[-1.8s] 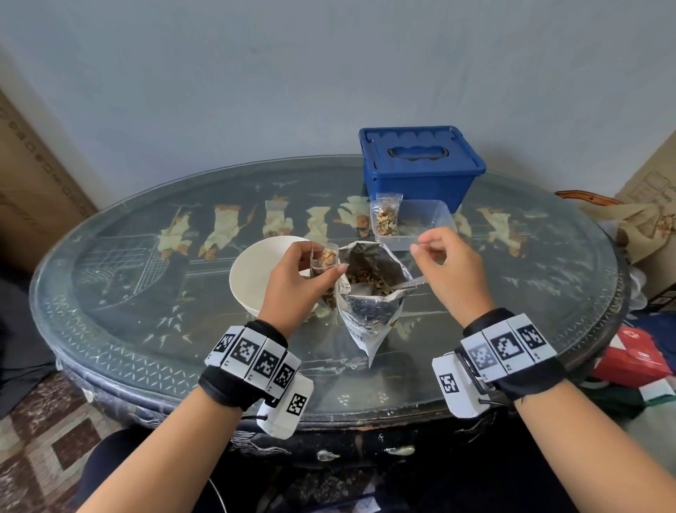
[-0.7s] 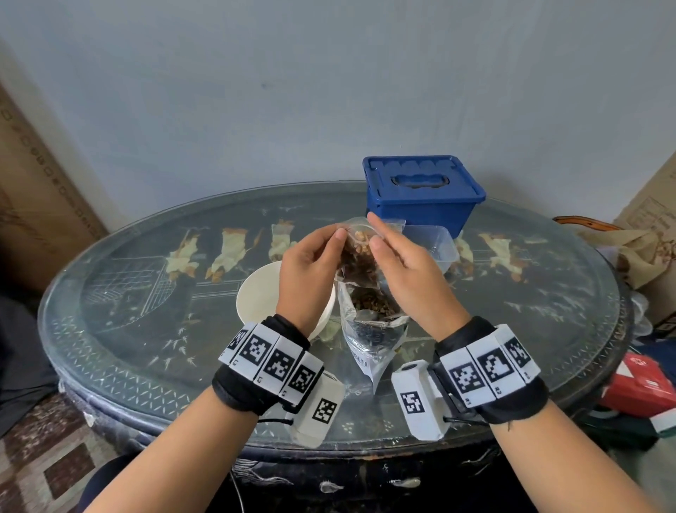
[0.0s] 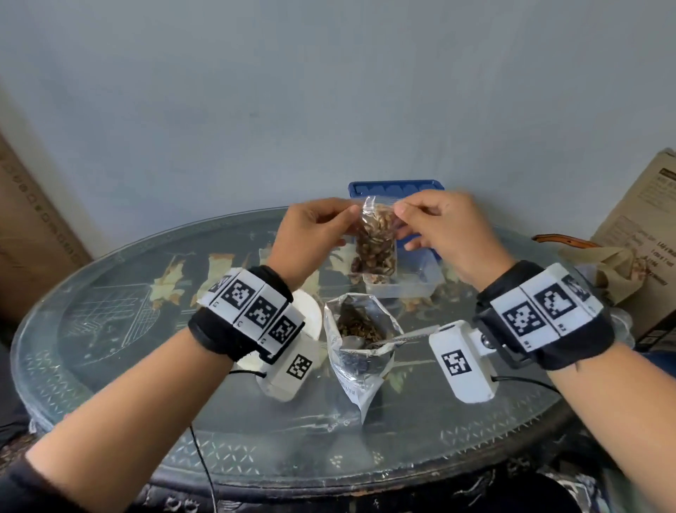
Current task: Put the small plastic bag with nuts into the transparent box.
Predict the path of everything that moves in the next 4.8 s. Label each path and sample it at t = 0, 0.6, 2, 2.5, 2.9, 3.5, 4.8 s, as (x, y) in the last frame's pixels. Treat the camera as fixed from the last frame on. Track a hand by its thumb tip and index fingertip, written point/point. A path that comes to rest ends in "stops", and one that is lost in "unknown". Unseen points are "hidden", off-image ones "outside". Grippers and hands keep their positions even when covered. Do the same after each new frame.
small clear zip bag of nuts: (377, 241) (395, 240) (378, 254) stops
small clear zip bag: hidden hidden hidden hidden (284, 339) (278, 303) (336, 340)
left hand: (357, 208)/(369, 207) (381, 224)/(377, 228) (306, 299)/(299, 302) (293, 348)/(283, 311) (278, 334)/(285, 311) (283, 288)/(284, 281) (356, 366)/(345, 301)
right hand: (398, 206)/(387, 211) (405, 222)/(403, 225) (402, 322)/(401, 309) (394, 352)/(395, 322) (394, 351)/(396, 322) (413, 333)/(411, 321) (341, 326)/(342, 332)

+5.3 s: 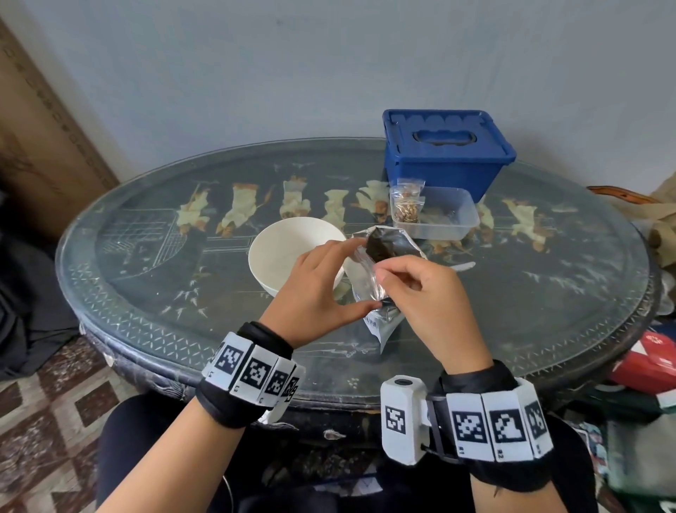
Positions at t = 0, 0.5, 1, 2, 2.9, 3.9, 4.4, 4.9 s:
small clear zip bag: (363, 275) (365, 277) (362, 280) (345, 265) (352, 269) stops
metal spoon: (441, 259) (441, 259) (441, 259) (415, 273) (410, 279) (404, 254) (401, 243) (409, 244)
left hand: (380, 302)/(368, 239) (385, 303)/(373, 241) (373, 297)/(369, 254) (366, 281)/(344, 251) (376, 280)/(354, 250) (373, 278)/(352, 251) (371, 278)/(352, 256) (372, 280)/(352, 258)
right hand: (381, 271)/(370, 268) (373, 269)/(371, 275) (378, 276)/(359, 269) (422, 253)/(434, 245) (418, 269)/(401, 262) (393, 263)/(390, 271) (409, 223)/(399, 238) (427, 208)/(413, 234)

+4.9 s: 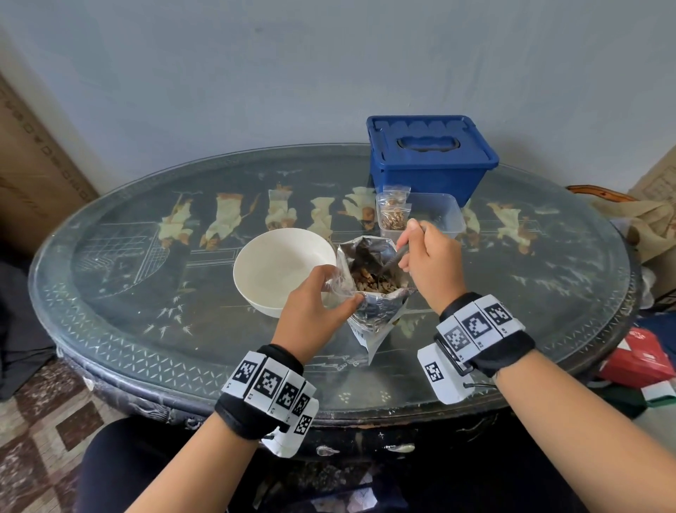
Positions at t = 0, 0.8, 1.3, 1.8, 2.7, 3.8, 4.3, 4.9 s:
small clear zip bag: (338, 286) (328, 279) (342, 254) (362, 258) (333, 272) (337, 285) (338, 287) (333, 279)
metal spoon: (396, 258) (422, 252) (435, 236) (427, 234) (422, 229) (392, 268) (397, 261) (401, 252)
left hand: (360, 294)/(339, 271) (348, 291)/(332, 256) (360, 269)/(346, 235) (379, 276)/(366, 238) (354, 276)/(332, 252) (360, 288)/(340, 263) (362, 288)/(340, 262) (353, 286)/(336, 259)
right hand: (413, 219)/(400, 245) (471, 215)/(446, 234) (507, 200)/(477, 218) (480, 194)/(453, 216) (464, 179)/(440, 204) (399, 246)/(392, 263) (408, 234)/(395, 254) (423, 219)/(404, 242)

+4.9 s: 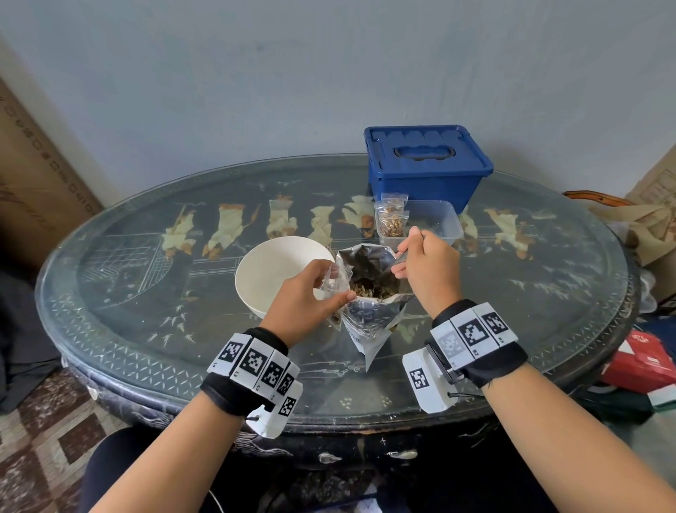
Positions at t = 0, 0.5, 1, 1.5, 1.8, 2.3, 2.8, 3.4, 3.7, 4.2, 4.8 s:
small clear zip bag: (333, 285) (333, 282) (336, 270) (345, 271) (351, 271) (337, 272) (325, 282) (332, 291) (332, 291) (332, 291) (335, 278)
metal spoon: (398, 257) (410, 264) (427, 256) (424, 241) (412, 241) (372, 229) (407, 243) (392, 270) (392, 270) (406, 270) (426, 256)
left hand: (352, 291)/(336, 265) (352, 289)/(334, 267) (360, 273)/(346, 251) (366, 281)/(353, 246) (370, 283)/(357, 250) (356, 278)/(337, 256) (346, 280)/(327, 264) (355, 289)/(336, 270) (355, 288)/(335, 268) (354, 290)/(337, 271) (356, 283)/(340, 262)
right hand: (418, 225)/(401, 248) (450, 222)/(428, 243) (483, 216)/(460, 235) (482, 198)/(459, 218) (461, 191)/(437, 214) (391, 178)/(382, 207) (434, 197)/(418, 222) (400, 247)/(393, 265) (403, 240)/(393, 262) (438, 231)/(419, 255) (482, 215)/(459, 235)

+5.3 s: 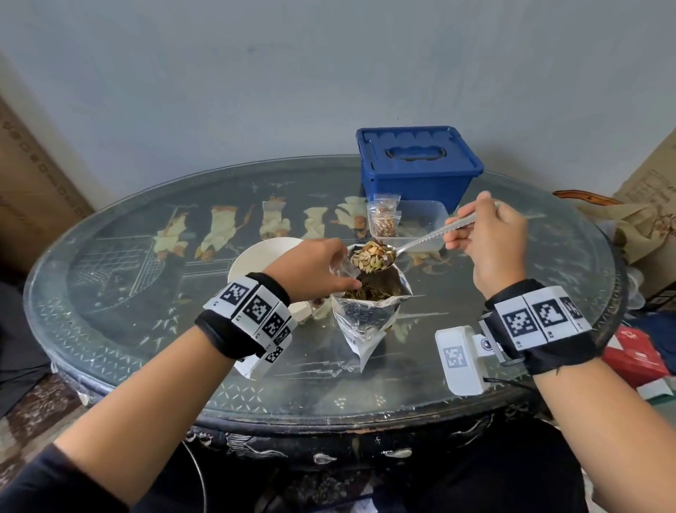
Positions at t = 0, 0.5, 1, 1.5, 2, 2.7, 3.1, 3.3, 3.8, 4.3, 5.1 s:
small clear zip bag: (343, 269) (350, 267) (353, 268) (351, 263) (337, 268) (322, 284) (325, 289) (325, 290) (326, 291) (324, 292) (336, 270)
metal spoon: (425, 238) (415, 240) (404, 238) (387, 219) (386, 219) (392, 254) (385, 274) (387, 272) (389, 278) (401, 271) (431, 239)
left hand: (362, 279)/(344, 258) (370, 281)/(355, 251) (371, 282)/(357, 254) (368, 271)/(349, 242) (362, 271)/(345, 249) (343, 284)/(324, 267) (347, 289)/(328, 273) (347, 290)/(330, 275) (347, 290)/(333, 276) (344, 291)/(331, 277) (356, 277)/(339, 251)
right hand: (485, 191)/(461, 214) (466, 195)/(442, 217) (438, 194)/(420, 214) (403, 178)/(388, 202) (412, 171)/(395, 196) (397, 233)/(391, 246) (381, 262)/(377, 276) (384, 258)/(378, 276) (393, 247)/(385, 275) (422, 236)/(403, 263) (482, 199)/(456, 220)

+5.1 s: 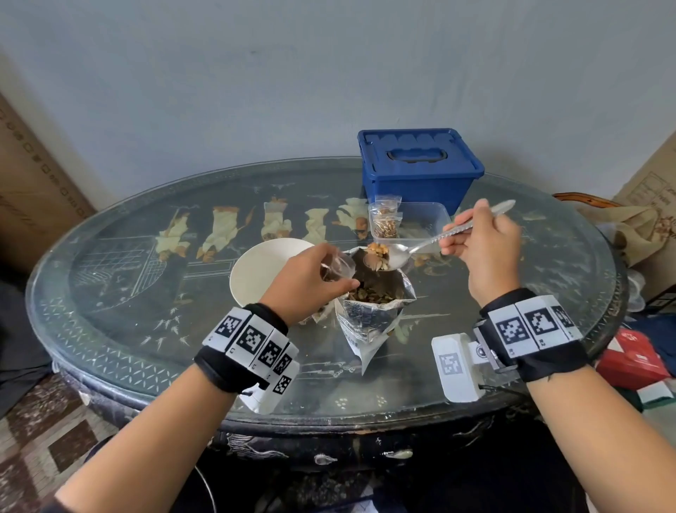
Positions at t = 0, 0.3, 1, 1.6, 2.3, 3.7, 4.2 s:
small clear zip bag: (338, 271) (355, 264) (355, 262) (343, 268) (330, 280) (333, 277) (350, 265)
metal spoon: (433, 240) (428, 226) (388, 222) (387, 217) (401, 249) (428, 255) (419, 224)
left hand: (357, 277)/(341, 252) (372, 275)/(357, 248) (377, 271)/(359, 243) (364, 271)/(349, 246) (347, 285)/(335, 266) (351, 280)/(337, 255) (367, 274)/(352, 243)
right hand: (483, 201)/(457, 221) (473, 182)/(447, 209) (400, 181)/(388, 212) (409, 164)/(392, 197) (415, 215)/(403, 237) (466, 223)/(443, 241) (457, 182)/(431, 210)

